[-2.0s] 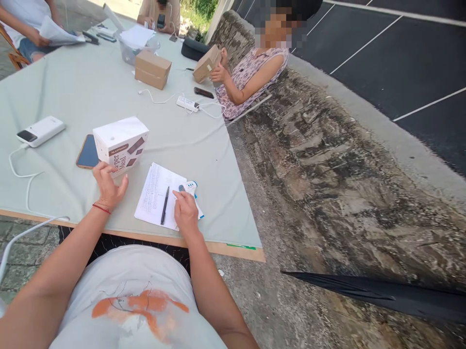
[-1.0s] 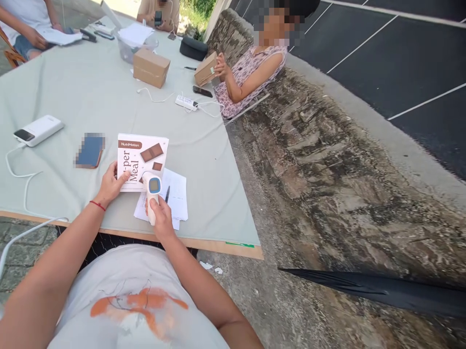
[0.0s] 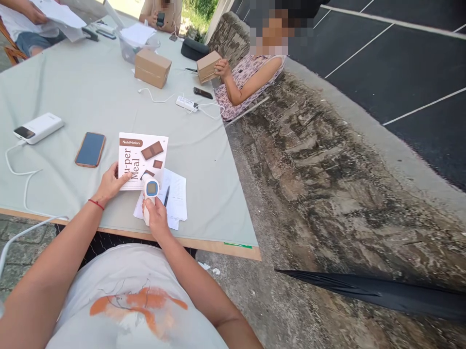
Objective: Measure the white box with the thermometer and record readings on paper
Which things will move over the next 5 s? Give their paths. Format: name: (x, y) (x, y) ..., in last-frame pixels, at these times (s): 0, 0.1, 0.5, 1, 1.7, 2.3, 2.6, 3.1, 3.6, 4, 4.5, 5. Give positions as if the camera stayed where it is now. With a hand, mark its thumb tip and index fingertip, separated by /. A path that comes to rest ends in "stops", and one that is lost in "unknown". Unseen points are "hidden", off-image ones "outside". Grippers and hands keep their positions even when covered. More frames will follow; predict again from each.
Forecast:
white Super Meal box: (143, 161) (142, 160) (142, 161) (127, 150) (124, 146) stops
black pen: (167, 196) (167, 196) (167, 196) (167, 196) (167, 196) (168, 206) (187, 219) (177, 216) stops
left hand: (133, 173)/(127, 163) (133, 173)/(126, 163) (134, 174)/(126, 164) (123, 168)/(111, 156) (130, 177)/(119, 163) (151, 208)/(152, 194) stops

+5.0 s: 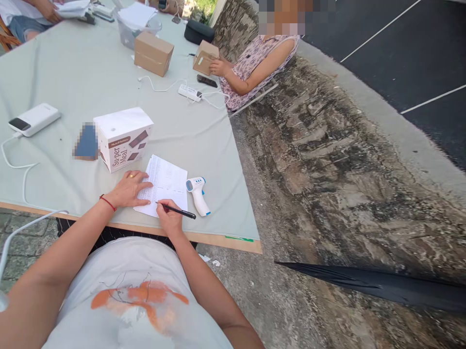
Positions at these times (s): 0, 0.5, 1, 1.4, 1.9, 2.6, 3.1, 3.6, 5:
white Super Meal box: (124, 138) (124, 138) (124, 138) (124, 138) (124, 138) (122, 137) (137, 152) (143, 154) (143, 154)
white and blue infrared thermometer: (198, 195) (198, 195) (198, 195) (198, 195) (198, 195) (195, 189) (165, 187) (152, 190) (166, 192)
black pen: (177, 210) (175, 209) (179, 210) (176, 210) (170, 217) (168, 195) stops
left hand: (149, 203)/(151, 187) (149, 203)/(151, 187) (149, 203)/(151, 187) (149, 203)/(151, 187) (149, 198)/(150, 186) (124, 163)/(102, 144) (126, 164)/(121, 155) (130, 166)/(124, 156) (134, 169)/(126, 157)
right hand: (159, 205)/(157, 204) (158, 205)/(156, 204) (159, 205)/(157, 205) (160, 205)/(157, 204) (168, 202)/(164, 195) (188, 198)/(200, 189) (166, 192)/(161, 200) (149, 193)/(148, 200) (162, 200)/(156, 197)

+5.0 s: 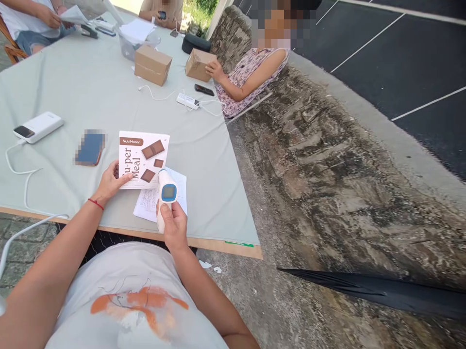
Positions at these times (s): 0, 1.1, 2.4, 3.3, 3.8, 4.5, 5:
white Super Meal box: (143, 160) (124, 145) stops
white and blue infrared thermometer: (165, 197) (196, 198) stops
black pen: (168, 200) (168, 200) (177, 218) stops
left hand: (134, 174)/(127, 163) (123, 172)/(105, 152) (149, 206)/(149, 193) stops
right hand: (162, 204)/(156, 201) (175, 196)/(178, 193) (160, 211)/(157, 213) stops

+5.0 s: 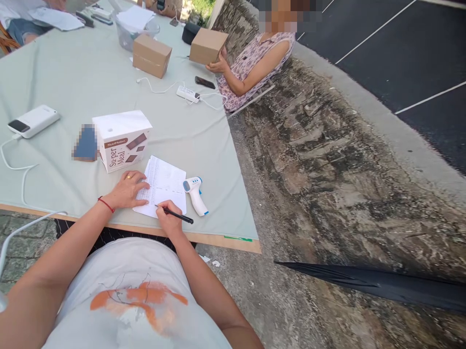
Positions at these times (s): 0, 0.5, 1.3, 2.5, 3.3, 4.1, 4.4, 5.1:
white Super Meal box: (122, 140) (122, 140) (119, 144) (142, 157) (141, 158) (120, 140) stops
white and blue infrared thermometer: (195, 195) (195, 195) (186, 186) (150, 190) (175, 188) (197, 187) (201, 191) (203, 196)
black pen: (175, 213) (166, 199) (163, 197) (163, 197) (163, 197) (163, 197) (163, 197) (197, 196)
left hand: (147, 202)/(147, 189) (127, 172)/(114, 158) (120, 163)/(108, 153) (132, 170)/(124, 161) (132, 172)/(124, 161) (120, 163)/(98, 145) (116, 163)/(91, 144) (146, 194)/(147, 186)
right hand: (160, 208)/(158, 209) (175, 196)/(170, 185) (180, 191)/(186, 190) (147, 194)/(147, 201) (163, 194)/(163, 195) (191, 195)/(199, 188) (195, 195)/(202, 186) (180, 195)/(181, 197)

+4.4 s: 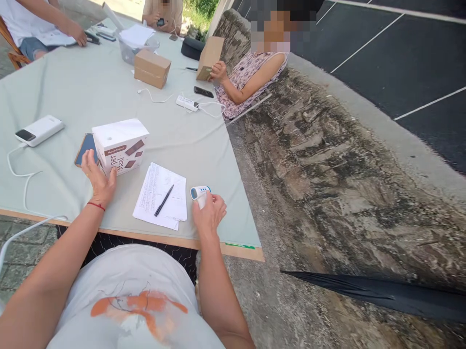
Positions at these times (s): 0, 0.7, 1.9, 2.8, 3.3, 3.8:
black pen: (165, 200) (194, 203) (173, 217) stops
left hand: (118, 169)/(93, 151) (146, 199)/(147, 192) (148, 209)/(147, 193) stops
right hand: (196, 201)/(202, 192) (180, 201)/(182, 203) (157, 213)/(155, 215) stops

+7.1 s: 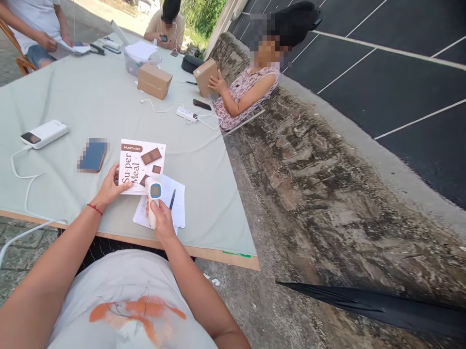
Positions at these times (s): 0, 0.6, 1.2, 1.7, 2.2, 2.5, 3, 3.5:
white Super Meal box: (142, 167) (141, 168) (133, 161) (129, 158) (125, 154) stops
white and blue infrared thermometer: (153, 198) (155, 199) (182, 197) (204, 206) (205, 211) stops
black pen: (173, 200) (173, 200) (173, 200) (173, 200) (173, 206) (183, 204) (166, 186) (173, 195)
white paper record sheets: (164, 204) (164, 204) (164, 204) (164, 204) (164, 204) (161, 200) (162, 206) (154, 224)
left hand: (133, 184)/(124, 163) (135, 186)/(129, 168) (128, 179)/(114, 164) unknown
right hand: (151, 200)/(148, 208) (150, 204)/(150, 207) (176, 203)/(184, 196) (188, 206)/(193, 201) (173, 202)/(168, 192) (175, 196)/(175, 193) (160, 187)/(157, 182) (166, 188)/(164, 180)

